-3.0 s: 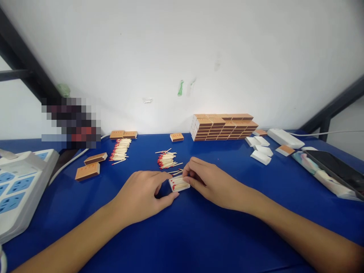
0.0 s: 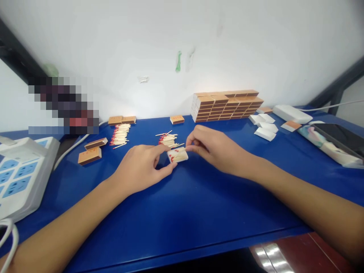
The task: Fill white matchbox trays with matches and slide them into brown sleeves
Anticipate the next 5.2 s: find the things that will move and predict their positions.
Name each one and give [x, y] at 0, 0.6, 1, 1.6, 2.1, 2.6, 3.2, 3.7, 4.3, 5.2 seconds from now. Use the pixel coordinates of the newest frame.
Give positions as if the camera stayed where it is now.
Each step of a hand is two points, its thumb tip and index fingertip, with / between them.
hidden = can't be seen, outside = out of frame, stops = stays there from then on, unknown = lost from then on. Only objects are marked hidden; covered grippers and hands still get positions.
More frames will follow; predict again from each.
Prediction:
white matchbox tray: [178, 155] [162, 131] [164, 134] [174, 150] [162, 134] [171, 150] [178, 155] [166, 138] [163, 132] [164, 133]
pinch of red-tipped matches: hidden hidden hidden hidden [171, 153] [186, 143] [180, 154] hidden hidden hidden
left hand: [172, 163]/[169, 154] [160, 140]/[154, 136] [162, 142]/[156, 138] [170, 156]/[167, 148] [160, 143]/[154, 138] [168, 156]/[163, 150] [173, 162]/[170, 154] [164, 146]/[157, 140] [161, 141]/[154, 136] [162, 142]/[155, 136]
right hand: [188, 147]/[190, 150] [183, 146]/[186, 150] [181, 147]/[182, 150] [184, 146]/[184, 149] [178, 150]/[181, 152] [193, 140]/[195, 144] [186, 149]/[188, 152] [187, 160]/[194, 163] [176, 152]/[181, 150] [172, 152]/[173, 153]

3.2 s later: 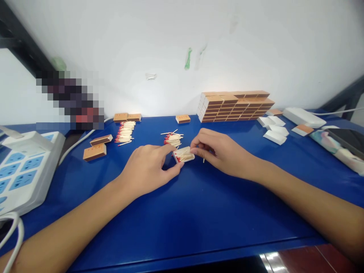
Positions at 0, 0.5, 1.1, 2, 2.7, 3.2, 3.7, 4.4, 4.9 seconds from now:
white matchbox tray: [184, 155] [172, 136] [170, 131] [171, 131] [181, 152] [172, 135] [169, 130] [169, 128] [170, 132]
left hand: [179, 162]/[176, 153] [171, 145]/[163, 139] [168, 140]/[161, 134] [169, 141]/[162, 134] [179, 160]/[175, 152] [170, 143]/[162, 137] [167, 139]/[160, 134] stops
right hand: [193, 149]/[195, 152] [194, 160]/[201, 163] [182, 152]/[187, 149] [178, 152]/[179, 153] [191, 147]/[192, 148] [218, 173]/[224, 170] [210, 175]/[216, 172] [176, 146]/[180, 147] [180, 147]/[181, 148]

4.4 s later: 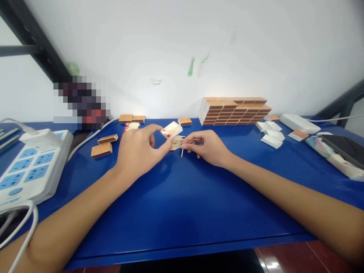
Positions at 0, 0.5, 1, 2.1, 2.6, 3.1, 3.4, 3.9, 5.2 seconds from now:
white matchbox tray: [172, 130] [172, 133] [174, 137] [170, 135] [172, 137] [175, 143] [183, 151] [173, 138] [172, 135]
red-tipped match: hidden hidden hidden [178, 149] [180, 151] [190, 143] [187, 147] hidden hidden
left hand: [169, 139]/[163, 134] [171, 140]/[164, 135] [173, 144]/[166, 139] [170, 142]/[162, 136] [170, 145]/[164, 137] [174, 150]/[166, 143] [178, 158]/[175, 149] [171, 145]/[165, 138] [171, 142]/[164, 136]
right hand: [178, 147]/[181, 147] [182, 148]/[182, 149] [185, 150]/[189, 152] [190, 148]/[181, 146] [188, 149]/[189, 151] [197, 143]/[198, 145] [193, 146]/[193, 147] [188, 153]/[191, 153] [186, 148]/[188, 151]

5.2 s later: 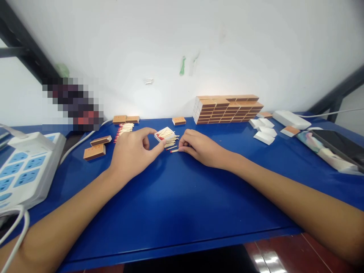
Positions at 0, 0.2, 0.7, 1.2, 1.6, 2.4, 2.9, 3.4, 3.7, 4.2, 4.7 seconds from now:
white matchbox tray: [165, 135] [166, 140] [179, 151] [165, 136] [164, 136] [165, 136] [165, 134] [176, 151] [177, 150] [163, 133] [164, 134]
left hand: [163, 141]/[157, 136] [165, 146]/[158, 140] [173, 158]/[173, 148] [164, 142]/[159, 136] [164, 142]/[158, 135] [164, 142]/[158, 136] [163, 141]/[157, 134] [172, 156]/[170, 147] [173, 157]/[172, 146] [161, 139]/[155, 134] [163, 140]/[157, 135]
right hand: [180, 148]/[182, 150] [186, 145]/[188, 148] [185, 144]/[185, 148] [178, 145]/[175, 145] [178, 148]/[176, 148] [176, 152]/[180, 153] [172, 150]/[175, 152] [184, 141]/[185, 145] [183, 143]/[183, 147] [175, 148]/[173, 146] [175, 149]/[174, 150]

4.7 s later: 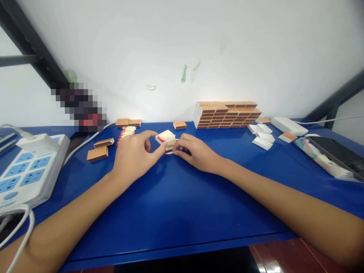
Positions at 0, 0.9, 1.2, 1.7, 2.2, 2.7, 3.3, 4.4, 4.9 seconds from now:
white matchbox tray: [166, 137] [172, 146] [165, 135] [165, 137] [165, 136] [165, 140] [176, 151] [165, 140] [165, 139]
red-tipped match: [169, 152] [176, 140] hidden hidden hidden hidden hidden hidden hidden
red-tipped match: hidden hidden hidden [170, 153] [171, 155] [174, 156] [176, 145] hidden hidden
left hand: [164, 143]/[158, 138] [171, 152]/[168, 142] [164, 141]/[161, 134] [164, 143]/[160, 133] [163, 143]/[160, 134] [165, 145]/[161, 138] [173, 156]/[174, 145] [165, 145]/[162, 140] [165, 145]/[162, 139]
right hand: [176, 152]/[175, 153] [183, 140]/[183, 143] [178, 149]/[172, 148] [178, 152]/[177, 153] [178, 152]/[176, 152] [180, 150]/[182, 154] [181, 144]/[181, 148] [183, 149]/[184, 152] [179, 153]/[180, 154]

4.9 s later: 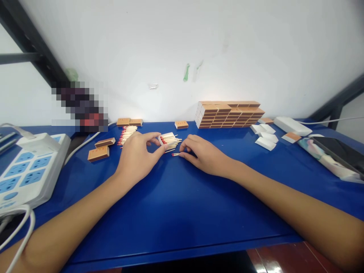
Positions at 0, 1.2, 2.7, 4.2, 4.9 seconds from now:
white matchbox tray: [167, 140] [165, 135] [177, 152] [166, 136] [170, 143]
red-tipped match: hidden hidden hidden [172, 150] [181, 146]
left hand: [167, 145]/[164, 139] [166, 141]/[161, 136] [176, 157]/[175, 149] [165, 141]/[161, 134] [172, 149]/[167, 143]
right hand: [181, 154]/[182, 154] [178, 152]/[170, 151] [183, 145]/[184, 147] [178, 152]/[171, 150] [186, 144]/[187, 146]

